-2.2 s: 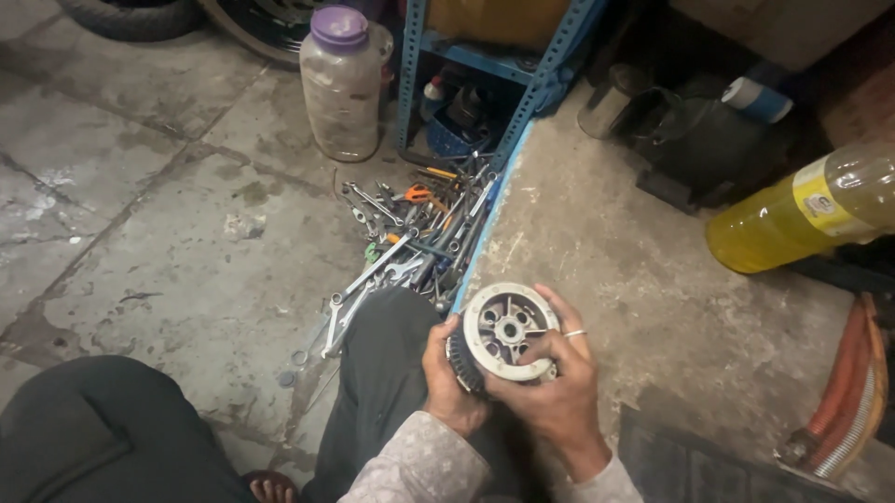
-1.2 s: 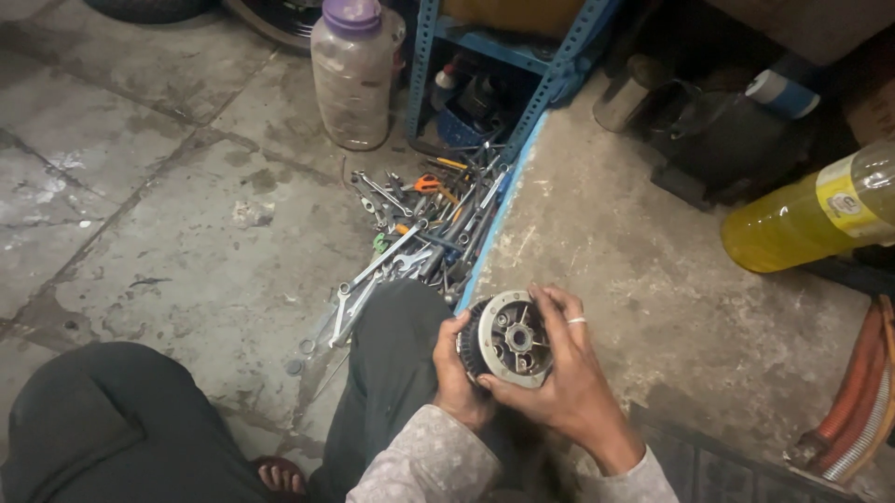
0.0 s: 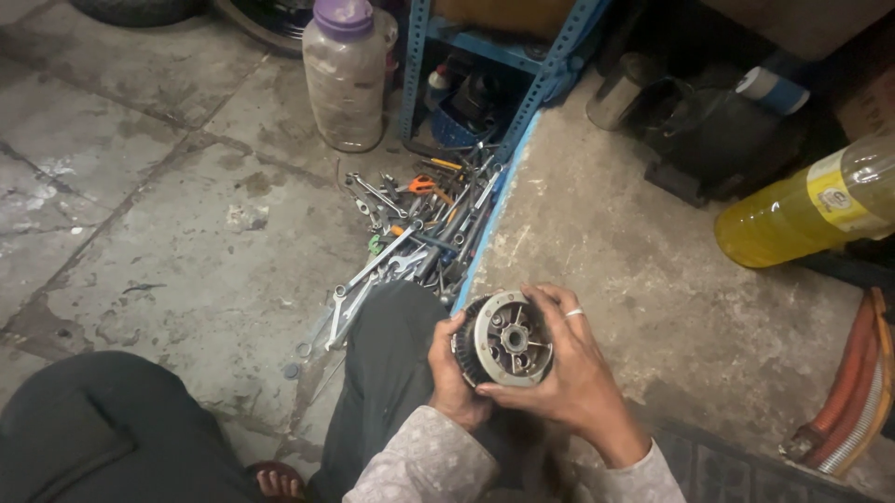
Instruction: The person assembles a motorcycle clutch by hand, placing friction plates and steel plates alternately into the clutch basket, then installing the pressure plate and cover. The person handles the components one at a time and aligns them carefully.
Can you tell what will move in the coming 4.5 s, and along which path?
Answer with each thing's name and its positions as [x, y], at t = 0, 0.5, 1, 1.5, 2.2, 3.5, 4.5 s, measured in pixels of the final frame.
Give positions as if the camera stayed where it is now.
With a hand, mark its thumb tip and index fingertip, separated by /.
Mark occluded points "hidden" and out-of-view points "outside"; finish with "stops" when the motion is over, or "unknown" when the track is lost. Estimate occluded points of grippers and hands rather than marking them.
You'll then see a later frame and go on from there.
splined clutch hub with plate stack: [506, 341] [507, 340] [505, 344] [511, 343] [512, 343] [518, 355] [526, 368]
left hand: [456, 314]/[499, 299] [456, 314]/[497, 305] [456, 315]/[500, 302] [470, 315]/[504, 301] [480, 316]/[511, 303] [507, 319]/[529, 317] [514, 328]/[541, 335]
right hand: [485, 395]/[530, 284] [480, 392]/[533, 289] [481, 385]/[532, 292] [495, 384]/[528, 291] [496, 378]/[536, 294] [494, 391]/[532, 308] [508, 412]/[546, 312]

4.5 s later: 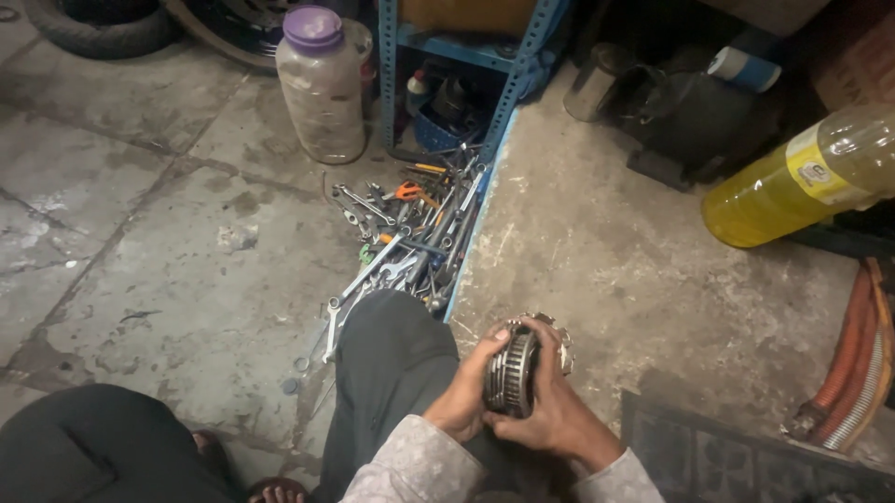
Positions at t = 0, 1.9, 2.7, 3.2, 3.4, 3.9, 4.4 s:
splined clutch hub with plate stack: [515, 372] [540, 288] [646, 368] [645, 370] [698, 388] [760, 390] [792, 445]
round tan metal pressure plate: hidden [473, 237] [584, 282] [601, 281] [652, 291] [751, 272] [777, 279]
left hand: [500, 333]/[528, 337] outside/[683, 143] outside/[664, 134] outside/[658, 116] outside/[823, 109] outside unknown
right hand: [499, 418]/[530, 314] [414, 411]/[412, 340] [701, 221]/[633, 152] [721, 217]/[659, 176] [742, 218]/[691, 200] [757, 279]/[683, 212] outside/[632, 432]

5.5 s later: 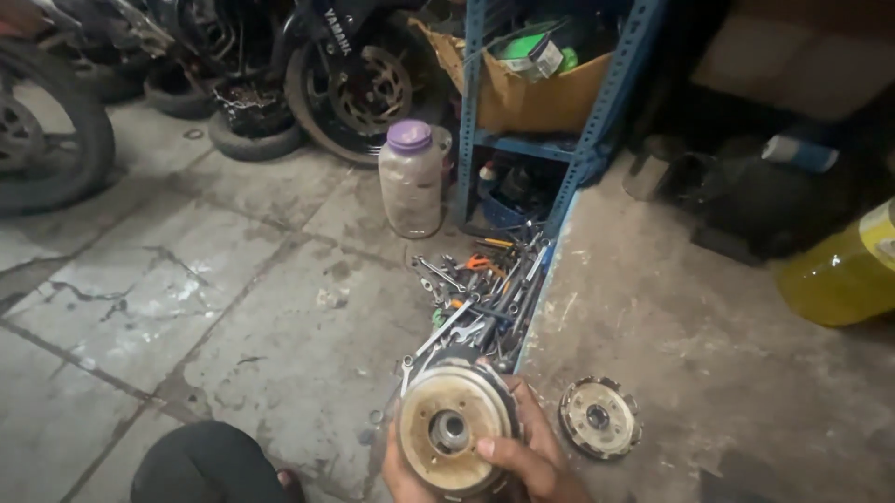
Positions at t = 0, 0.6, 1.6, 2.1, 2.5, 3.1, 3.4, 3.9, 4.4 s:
splined clutch hub with plate stack: [464, 419] [462, 418] [452, 426] [452, 427] [477, 424] [487, 428] [482, 430] [487, 429] [493, 434]
round tan metal pressure plate: [452, 428] [444, 405] [442, 417] [443, 415] [626, 409] [597, 450] [576, 479] stops
black tabbed friction plate: hidden hidden hidden hidden [448, 420] [468, 420] [464, 422] [572, 422] outside
left hand: [394, 409]/[425, 384] [410, 401]/[452, 369] [424, 400]/[468, 375] [426, 401]/[473, 379] [428, 400]/[475, 378] [438, 404]/[486, 384] [445, 405]/[487, 389] [440, 403]/[489, 383] [443, 404]/[500, 387]
right hand: [492, 444]/[480, 370] [467, 430]/[505, 345] [447, 467]/[468, 357] [457, 469]/[474, 354] [604, 444]/[646, 381] [497, 491]/[529, 380] [475, 484]/[486, 370] [556, 471]/[597, 381] outside/[695, 478]

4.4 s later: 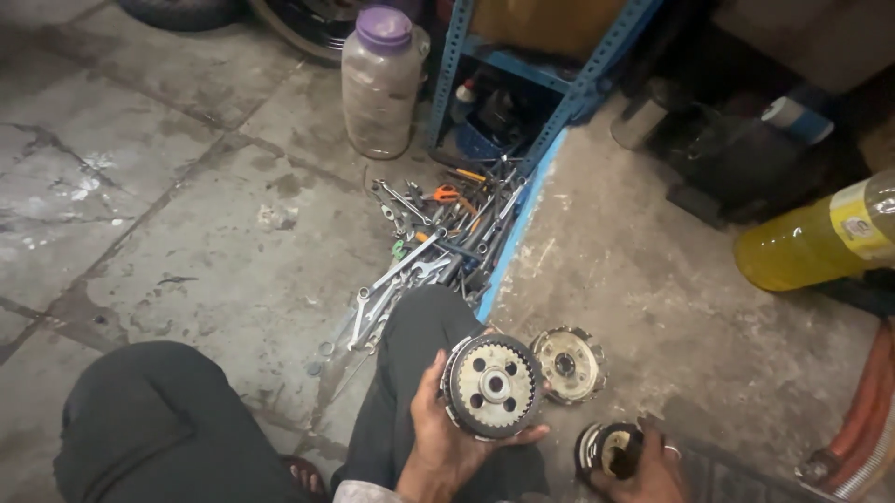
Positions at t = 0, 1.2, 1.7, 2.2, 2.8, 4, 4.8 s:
black tabbed friction plate: [620, 456] [637, 463] stops
thin dark steel clutch ring: [494, 386] [497, 385] [500, 387] [611, 412] [627, 456] [565, 400] [574, 397]
right hand: [595, 476]/[653, 418] [471, 433]/[533, 334] [473, 432]/[532, 333] [581, 416]/[623, 376] [590, 478]/[643, 419] [533, 441]/[578, 355] [551, 392]/[586, 350]

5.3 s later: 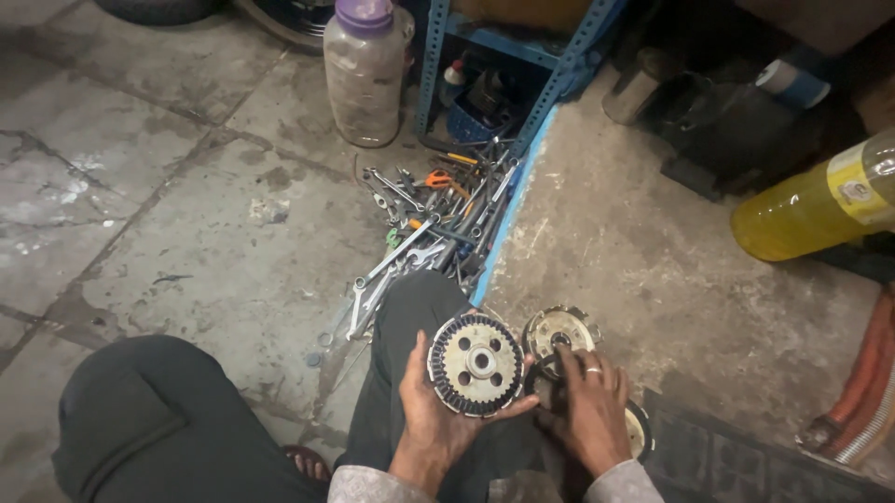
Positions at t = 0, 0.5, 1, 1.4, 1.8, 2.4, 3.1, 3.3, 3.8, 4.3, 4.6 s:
thin dark steel clutch ring: [562, 380] [585, 356] [483, 366] [481, 366] [482, 368] [484, 370] [483, 370] [483, 370] [478, 369] stops
left hand: [416, 334]/[485, 320] [423, 335]/[493, 325] [430, 340]/[480, 325] stops
right hand: [540, 420]/[561, 340] [554, 398]/[617, 319] [463, 410]/[519, 297] [453, 407]/[515, 303] [456, 414]/[511, 302] [463, 415]/[517, 305] [465, 417]/[514, 307] [465, 420]/[510, 303] [463, 418]/[508, 306] stops

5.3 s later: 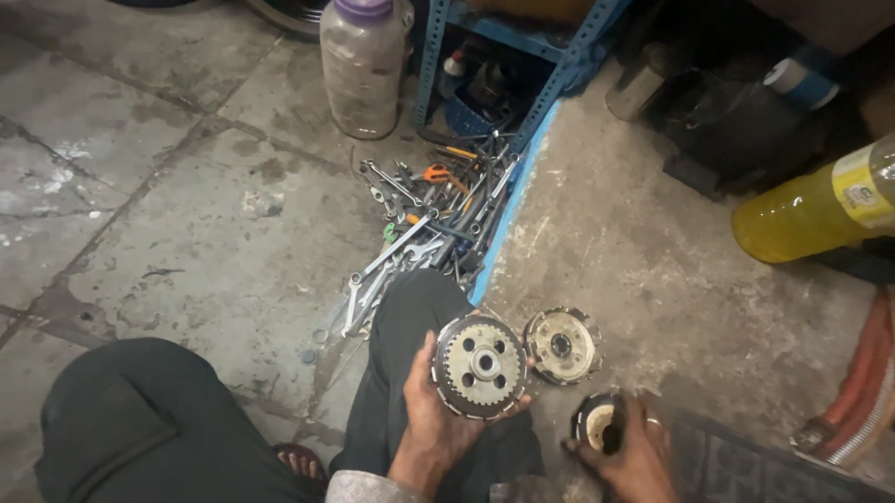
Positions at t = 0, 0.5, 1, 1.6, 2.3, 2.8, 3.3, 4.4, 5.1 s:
round tan metal pressure plate: [604, 426] [604, 426] [604, 426] [604, 426] [604, 426] [604, 426] [604, 426] [597, 423] [498, 382]
black tabbed friction plate: [606, 428] [610, 369] [476, 364] [497, 371] [483, 362] [478, 364] hidden [474, 370] [467, 378]
left hand: [428, 334]/[496, 327] [424, 334]/[490, 323] [426, 338]/[477, 328] [445, 334]/[492, 315] [414, 334]/[498, 319] [407, 338]/[496, 328] [405, 340]/[490, 323] [435, 340]/[477, 315] [453, 343]/[483, 316]
right hand: [574, 446]/[628, 383] [565, 397]/[632, 329] [443, 409]/[511, 305] [478, 424]/[484, 331] [463, 392]/[461, 343] [454, 386]/[452, 348] [453, 377]/[452, 352] [575, 447]/[615, 390] [489, 433]/[495, 313]

